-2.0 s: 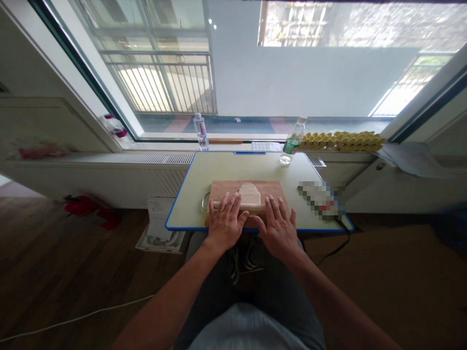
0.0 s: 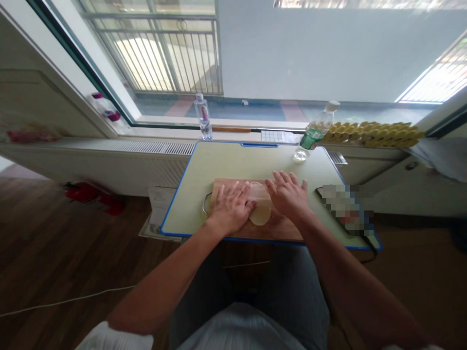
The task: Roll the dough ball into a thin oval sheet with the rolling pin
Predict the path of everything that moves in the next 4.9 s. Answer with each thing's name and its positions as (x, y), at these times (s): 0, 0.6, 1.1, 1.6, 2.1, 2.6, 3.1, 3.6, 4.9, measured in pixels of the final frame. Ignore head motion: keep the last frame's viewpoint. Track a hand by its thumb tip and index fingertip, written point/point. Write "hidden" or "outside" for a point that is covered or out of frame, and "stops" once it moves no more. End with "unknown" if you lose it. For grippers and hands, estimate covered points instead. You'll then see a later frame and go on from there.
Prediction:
wooden rolling pin: (258, 195) (258, 191) (257, 195) (257, 187) (257, 194) (256, 188) (256, 184) (257, 195) (255, 186)
left hand: (255, 200)/(253, 186) (249, 177)/(246, 169) (248, 184)/(247, 176) (251, 171)/(250, 169) (250, 185)/(247, 176) (251, 174)/(248, 168) (250, 166)/(247, 165) (250, 189)/(246, 180) (249, 171)/(246, 167)
right hand: (269, 181)/(273, 174) (271, 171)/(271, 174) (267, 179)/(270, 178) (265, 165)/(271, 172) (264, 182)/(269, 183) (261, 172)/(268, 173) (263, 163)/(270, 167) (265, 186)/(269, 177) (261, 168)/(267, 165)

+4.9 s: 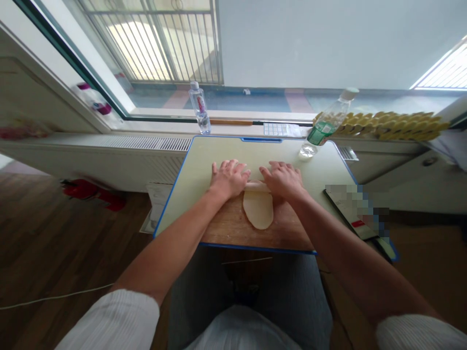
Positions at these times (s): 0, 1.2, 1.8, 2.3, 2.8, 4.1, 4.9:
wooden rolling pin: (256, 187) (257, 194) (257, 202) (258, 224) (258, 204) (257, 195) (257, 194)
left hand: (250, 170)/(246, 165) (250, 187)/(248, 175) (250, 204)/(248, 185) (245, 250)/(246, 222) (250, 210)/(248, 190) (250, 194)/(250, 181) (250, 189)/(248, 178)
right hand: (262, 167)/(270, 163) (264, 184)/(273, 175) (267, 202)/(275, 186) (271, 252)/(281, 223) (268, 211)/(276, 192) (266, 194)/(271, 182) (265, 189)/(272, 178)

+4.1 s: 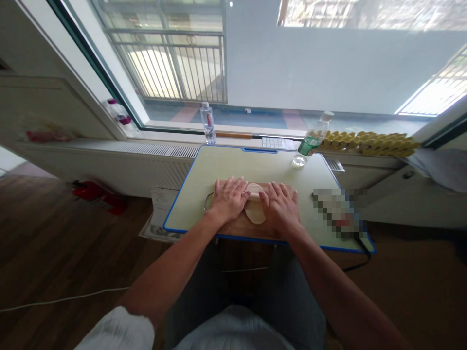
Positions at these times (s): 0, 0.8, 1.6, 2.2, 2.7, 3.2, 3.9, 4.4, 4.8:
wooden rolling pin: (255, 194) (255, 194) (254, 196) (253, 199) (253, 209) (255, 201) (259, 200) (259, 207) (260, 198)
left hand: (249, 192)/(249, 182) (248, 188)/(247, 180) (249, 191)/(249, 181) (248, 199)/(247, 187) (231, 187)/(230, 179) (238, 178)/(238, 174) (254, 182)/(253, 176) (254, 200)/(252, 186) (259, 179)/(257, 174)
right hand: (262, 193)/(267, 184) (262, 188)/(268, 181) (261, 194)/(269, 184) (259, 202)/(268, 189) (275, 189)/(279, 182) (273, 177)/(280, 175) (269, 182)/(276, 177) (270, 199)/(270, 188) (273, 177)/(275, 176)

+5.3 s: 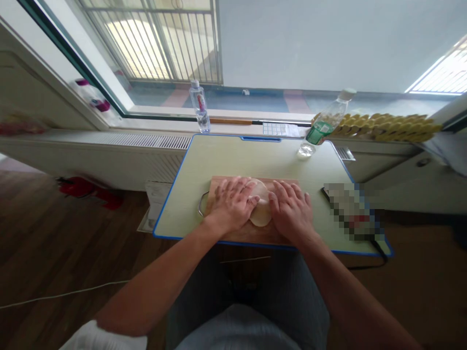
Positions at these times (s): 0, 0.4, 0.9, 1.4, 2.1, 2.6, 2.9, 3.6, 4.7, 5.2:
wooden rolling pin: (262, 202) (264, 190) (264, 197) (265, 188) (266, 186) (259, 210) (261, 206) (263, 196) (264, 193) (263, 192)
left hand: (257, 197)/(256, 183) (266, 172)/(262, 164) (262, 193)/(260, 179) (268, 172)/(262, 165) (269, 167)/(262, 162) (265, 223)/(259, 202) (260, 196)/(253, 181) (262, 186)/(259, 175) (264, 182)/(262, 171) (266, 181)/(263, 171)
right hand: (273, 193)/(274, 183) (276, 171)/(280, 168) (276, 190)/(276, 179) (277, 173)/(280, 165) (276, 170)/(278, 162) (273, 216)/(274, 198) (273, 188)/(276, 177) (271, 184)/(277, 172) stops

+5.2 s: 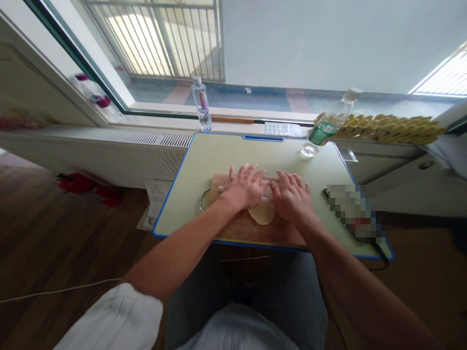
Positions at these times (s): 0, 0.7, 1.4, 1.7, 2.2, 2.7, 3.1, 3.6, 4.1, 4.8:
left hand: (267, 181)/(264, 171) (265, 186)/(262, 174) (266, 186)/(260, 175) (268, 176)/(262, 169) (268, 178)/(264, 170) (260, 185)/(255, 174) (262, 171)/(257, 166) (262, 180)/(256, 171) (262, 165)/(257, 164) (262, 182)/(255, 171)
right hand: (274, 183)/(277, 171) (272, 189)/(275, 177) (273, 190)/(273, 180) (272, 181)/(273, 174) (273, 183)/(276, 173) (272, 191)/(276, 182) (273, 175)/(276, 169) (272, 183)/(277, 174) (272, 167)/(278, 163) (273, 184)/(276, 176)

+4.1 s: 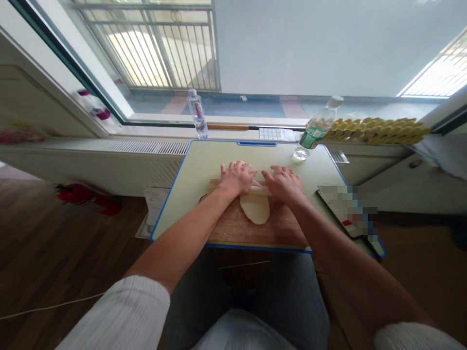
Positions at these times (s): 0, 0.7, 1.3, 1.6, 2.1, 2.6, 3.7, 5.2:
wooden rolling pin: (258, 190) (260, 197) (259, 189) (260, 199) (257, 185) (257, 189) (261, 212) (258, 217)
flattened oval dough: (255, 202) (255, 202) (255, 202) (255, 202) (255, 202) (255, 202) (255, 202) (261, 227)
left hand: (256, 170)/(252, 168) (256, 186)/(249, 175) (256, 171)/(250, 168) (258, 191)/(250, 179) (256, 166)/(250, 165) (255, 175)/(251, 169) (255, 209)/(250, 195) (245, 206)/(246, 192)
right hand: (265, 171)/(272, 167) (267, 187)/(270, 180) (264, 173)/(268, 168) (267, 194)/(270, 182) (263, 167)/(269, 164) (268, 178)/(270, 171) (272, 219)/(269, 208) (276, 203)/(274, 203)

